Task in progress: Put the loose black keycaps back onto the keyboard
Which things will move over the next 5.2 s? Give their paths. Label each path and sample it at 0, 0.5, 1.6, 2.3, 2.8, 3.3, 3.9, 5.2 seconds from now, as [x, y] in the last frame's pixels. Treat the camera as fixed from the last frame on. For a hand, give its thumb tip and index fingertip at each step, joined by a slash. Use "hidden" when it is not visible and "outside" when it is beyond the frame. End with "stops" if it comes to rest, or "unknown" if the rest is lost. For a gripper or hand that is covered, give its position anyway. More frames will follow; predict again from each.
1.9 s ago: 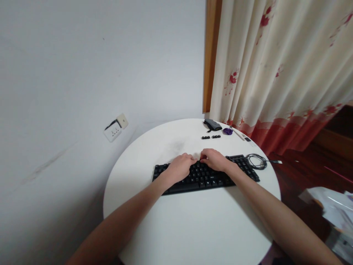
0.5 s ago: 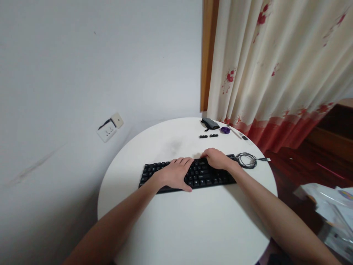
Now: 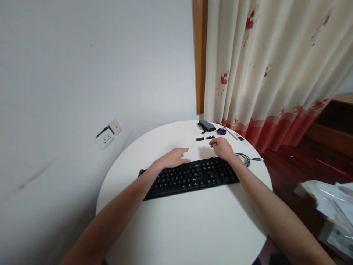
black keycap: [197, 139] [198, 138] [187, 160] [187, 162] [187, 163] [188, 163] [189, 165] hidden
black keycap: [200, 139] [201, 138] [191, 159] [192, 162] [192, 162] [193, 162] [193, 163] hidden
left hand: [190, 161]/[190, 150] [200, 140]/[199, 135] [194, 164]/[195, 160] [191, 162]/[193, 164] [191, 163]/[192, 162] [191, 162]/[192, 162] [193, 164]/[193, 165] [190, 195]/[194, 163]
right hand: [215, 145]/[209, 146] [220, 142]/[215, 143] [193, 161]/[191, 160] [194, 162]/[192, 162] [194, 163]/[193, 163] [195, 162]/[194, 162] [200, 162]/[195, 164] [206, 158]/[200, 162]

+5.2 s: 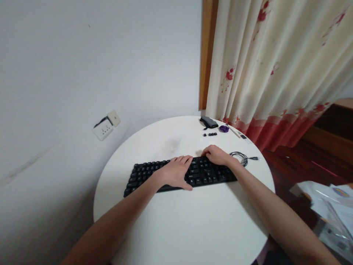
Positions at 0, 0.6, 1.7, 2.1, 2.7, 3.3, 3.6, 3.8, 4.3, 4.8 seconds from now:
black keycap: [205, 135] [205, 135] [200, 143] [189, 155] [187, 156] [189, 157] stops
black keycap: [210, 135] [210, 135] [203, 144] [193, 155] stops
left hand: [191, 190]/[195, 158] [192, 154]/[191, 144] [204, 146]/[205, 144] [194, 158]/[196, 155] [192, 158]/[195, 156] [191, 158]/[192, 157] [192, 159]/[192, 157] [192, 159]/[192, 157] stops
right hand: [207, 155]/[201, 158] [209, 151]/[203, 153] [204, 145]/[204, 144] [196, 156]/[193, 156] [193, 158]/[192, 158] [195, 157]/[194, 159] stops

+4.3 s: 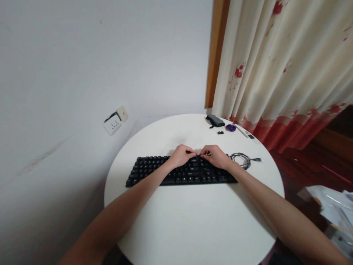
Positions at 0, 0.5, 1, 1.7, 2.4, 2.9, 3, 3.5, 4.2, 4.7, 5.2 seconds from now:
black keycap: [219, 132] [219, 132] [219, 132] [219, 132] [220, 131] [215, 136] [210, 139] [204, 151] [204, 153] [203, 154] [204, 157]
black keycap: [222, 132] [222, 132] [222, 132] [222, 132] [223, 131] [220, 136] [215, 139] [209, 152] [209, 153] [209, 154] [208, 156]
left hand: [196, 155]/[198, 156] [197, 157]/[199, 157] [190, 157]/[198, 159] [184, 143]/[188, 144] [222, 135]/[221, 129] [217, 139]/[219, 138] [214, 143]/[215, 142] [208, 155]/[207, 152] [207, 155]/[207, 156] [207, 156]/[207, 157] [207, 157]/[208, 159]
right hand: [202, 156]/[200, 157] [204, 156]/[201, 157] [212, 157]/[202, 158] [219, 150]/[211, 153] [226, 148]/[220, 149] [219, 139]/[218, 137] [215, 141]/[214, 140] [208, 152]/[208, 154] [209, 152]/[209, 154] [209, 154]/[209, 155] [210, 155]/[209, 156]

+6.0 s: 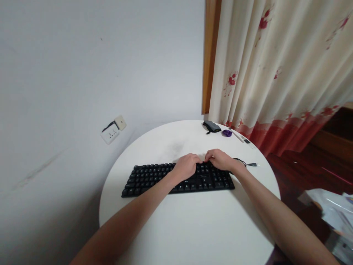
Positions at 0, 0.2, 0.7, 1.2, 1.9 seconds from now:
black keyboard: [179, 178] [179, 178] [179, 178] [201, 177] [225, 163]
left hand: [194, 164]/[203, 164] [195, 163]/[203, 162] [149, 172]/[152, 161] [167, 194]/[168, 170] [200, 173]/[192, 153]
right hand: [213, 160]/[205, 163] [213, 160]/[205, 163] [214, 168]/[216, 157] [241, 173]/[241, 160] [252, 153]/[253, 142]

